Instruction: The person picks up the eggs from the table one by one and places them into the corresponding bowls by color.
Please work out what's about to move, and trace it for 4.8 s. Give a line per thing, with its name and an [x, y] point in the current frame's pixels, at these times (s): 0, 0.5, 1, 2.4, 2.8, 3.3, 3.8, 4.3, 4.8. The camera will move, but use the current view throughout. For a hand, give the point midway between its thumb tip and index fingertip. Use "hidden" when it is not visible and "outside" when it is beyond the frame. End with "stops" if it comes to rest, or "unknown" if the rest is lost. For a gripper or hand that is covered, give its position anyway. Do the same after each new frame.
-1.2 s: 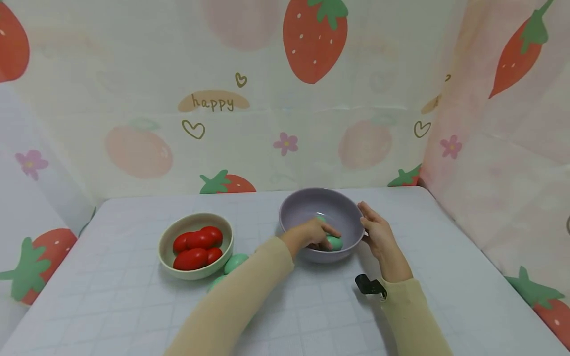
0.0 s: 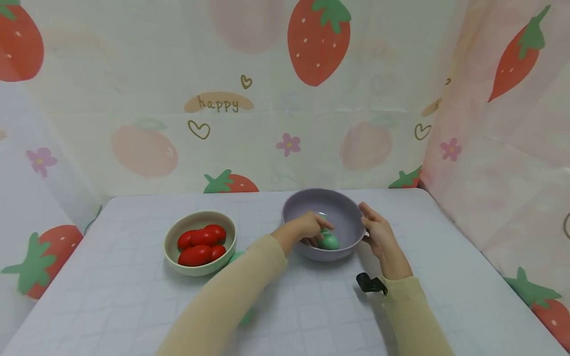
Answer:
mint green egg: [246, 315] [246, 315] [246, 315] [246, 315] [246, 315] [246, 315] [241, 306] [242, 297] [247, 284]
left hand: [322, 230] [307, 220] [281, 226] [243, 258] [241, 282] [237, 308] [240, 304] [243, 294] [245, 284]

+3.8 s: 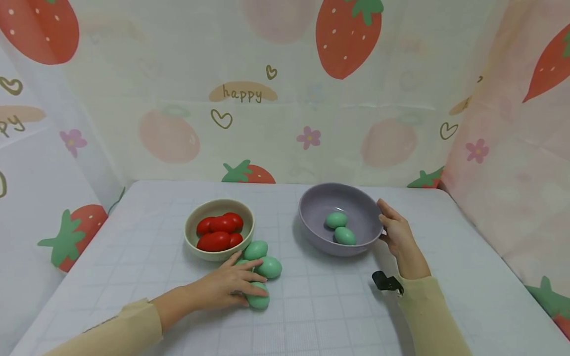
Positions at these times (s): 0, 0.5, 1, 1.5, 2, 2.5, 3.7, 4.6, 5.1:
mint green egg: [257, 295] [260, 286] [264, 274] [269, 258] [278, 249] [290, 237] [326, 221] [341, 237] [340, 240]
left hand: [256, 292] [260, 283] [263, 273] [269, 256] [279, 243] [291, 233] [323, 219] [339, 235] [337, 236]

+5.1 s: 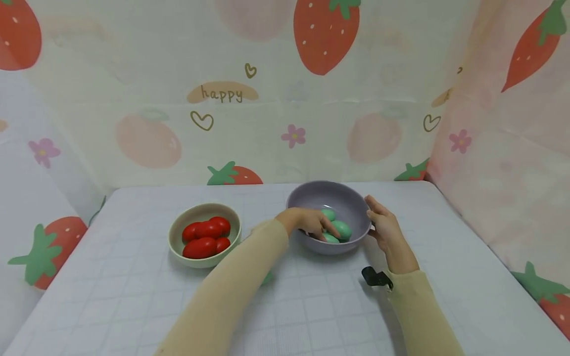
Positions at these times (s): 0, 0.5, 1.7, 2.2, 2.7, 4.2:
left hand: [326, 234] [325, 233] [299, 214] [279, 224] [267, 251] [258, 271]

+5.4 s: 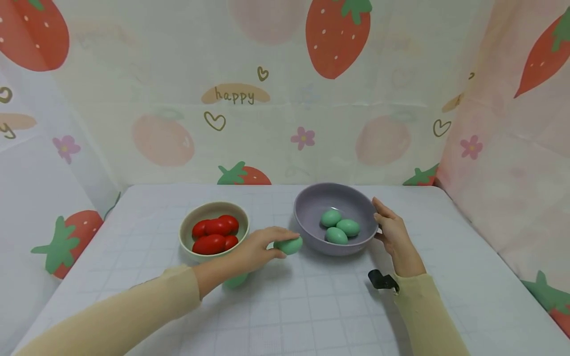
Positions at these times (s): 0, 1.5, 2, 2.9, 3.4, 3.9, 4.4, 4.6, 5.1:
mint green egg: [289, 243] [327, 232] [330, 238] [328, 233] stops
left hand: [289, 241] [323, 228] [323, 233] [322, 228] [309, 221] [286, 229] [268, 255] [260, 262] [241, 274]

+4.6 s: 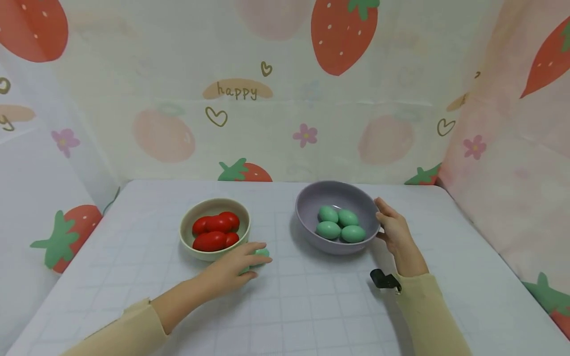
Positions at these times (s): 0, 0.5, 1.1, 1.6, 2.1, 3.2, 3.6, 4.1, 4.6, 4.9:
mint green egg: [238, 275] [238, 275] [238, 272] [242, 270] [259, 260] [301, 233] [316, 223] [329, 222] [337, 232] [340, 236]
left hand: [261, 260] [243, 272] [239, 273] [244, 270] [263, 257] [301, 229] [315, 219] [326, 218] [334, 226] [337, 230]

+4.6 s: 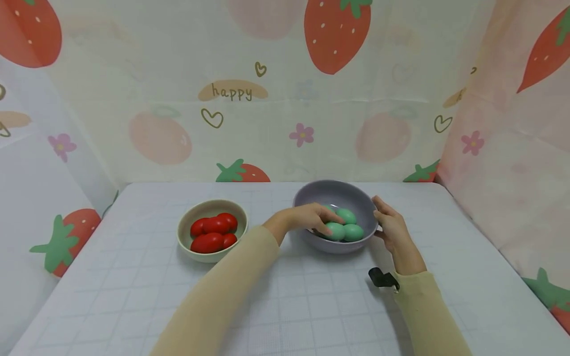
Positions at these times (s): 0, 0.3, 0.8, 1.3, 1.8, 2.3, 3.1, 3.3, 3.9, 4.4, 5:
mint green egg: [252, 256] [252, 256] [252, 256] [252, 256] [252, 256] [252, 256] [252, 256] [252, 256] [256, 252] [259, 251] [274, 235]
left hand: [332, 225] [335, 230] [331, 233] [328, 230] [317, 221] [289, 221] [261, 245] [262, 250] [262, 249] [265, 246] [281, 231]

